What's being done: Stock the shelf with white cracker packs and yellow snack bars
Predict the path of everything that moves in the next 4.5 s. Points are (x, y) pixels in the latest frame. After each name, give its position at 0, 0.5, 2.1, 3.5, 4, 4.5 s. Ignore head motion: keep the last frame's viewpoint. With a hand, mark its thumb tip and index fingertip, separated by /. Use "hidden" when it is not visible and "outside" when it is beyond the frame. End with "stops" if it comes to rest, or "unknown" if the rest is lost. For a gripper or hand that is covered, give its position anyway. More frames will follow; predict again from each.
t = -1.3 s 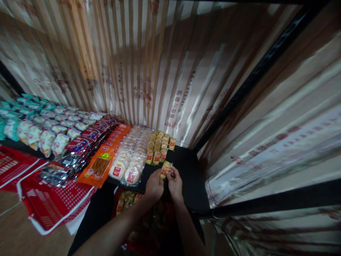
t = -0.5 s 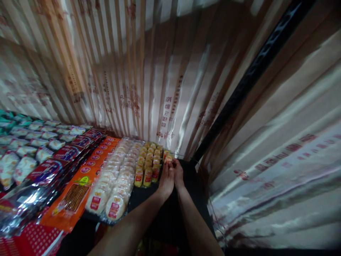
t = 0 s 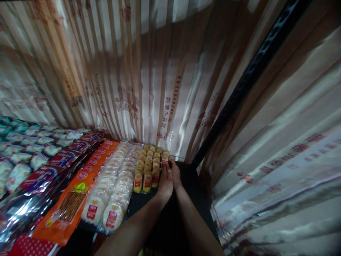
yellow snack bar with red label: hidden hidden hidden hidden (143, 252) (166, 205)
left hand: (169, 171)/(167, 164) (177, 167)/(178, 160) outside outside outside/(139, 252) (161, 213)/(163, 202)
right hand: (166, 162)/(166, 158) (165, 165)/(165, 161) outside outside outside/(145, 252) (168, 213)/(170, 205)

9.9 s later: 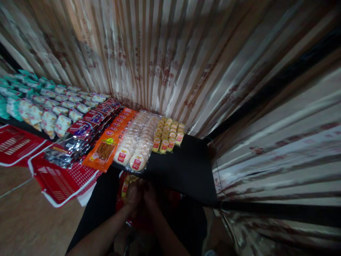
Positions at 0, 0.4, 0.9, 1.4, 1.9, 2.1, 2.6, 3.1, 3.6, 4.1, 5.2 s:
yellow snack bar with red label: hidden (137, 188) (148, 187) (178, 163) (183, 149) (183, 144) (180, 141) (180, 141) (181, 140) (180, 138) (178, 144)
left hand: (138, 187)/(140, 181) (134, 196)/(134, 186) (145, 194)/(145, 183) (173, 172)/(172, 162) (181, 157)/(180, 152) (182, 154)/(181, 148) (181, 153)/(182, 148) (182, 153)/(181, 147) (185, 150)/(182, 146) (183, 149)/(182, 147) (172, 176)/(177, 173)
right hand: (144, 186)/(142, 182) (141, 196)/(140, 191) (152, 195)/(153, 190) (179, 169)/(181, 167) (184, 152)/(184, 149) (183, 148)/(184, 145) (181, 146)/(182, 142) (180, 146)/(181, 142) (185, 142)/(182, 138) (191, 137)/(185, 134) (184, 172)/(177, 166)

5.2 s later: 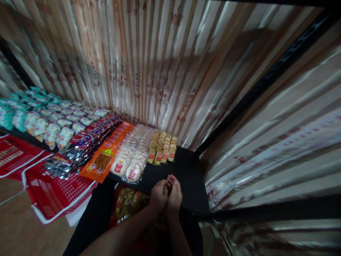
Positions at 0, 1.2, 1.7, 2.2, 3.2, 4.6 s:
yellow snack bar with red label: hidden hidden (127, 212) (133, 209) hidden (174, 164)
left hand: (165, 186)/(170, 183) (124, 222)/(124, 216) (123, 217)/(127, 211) (129, 206)/(131, 209) (142, 205)/(140, 213) (169, 175)/(172, 168)

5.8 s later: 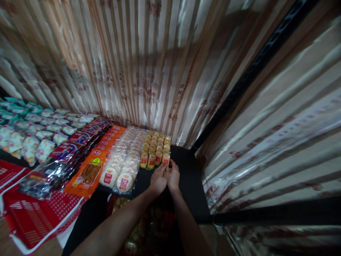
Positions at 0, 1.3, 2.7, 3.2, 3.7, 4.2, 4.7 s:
yellow snack bar with red label: hidden hidden (130, 221) (130, 223) (152, 206) (162, 175) (161, 164)
left hand: (165, 174)/(168, 165) (145, 219)/(151, 219) unknown
right hand: (167, 165)/(168, 160) (151, 218)/(146, 211) (141, 227)/(135, 217) (134, 239)/(133, 220) (150, 215)/(149, 206) (159, 180)/(164, 175) (161, 171)/(164, 163)

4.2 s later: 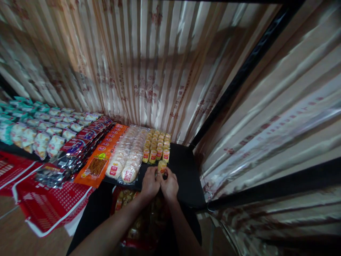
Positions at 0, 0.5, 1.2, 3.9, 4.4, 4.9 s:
yellow snack bar with red label: (163, 169) (162, 159) (160, 156) (158, 159) stops
yellow snack bar with red label: hidden hidden hidden hidden (139, 205) (148, 201)
left hand: (157, 174)/(158, 169) (160, 166)/(160, 162) (159, 167)/(160, 162) unknown
right hand: (161, 173)/(164, 168) (162, 164)/(164, 158) (161, 167)/(159, 161) (146, 207)/(144, 206) (142, 212)/(140, 210) (151, 200)/(146, 202)

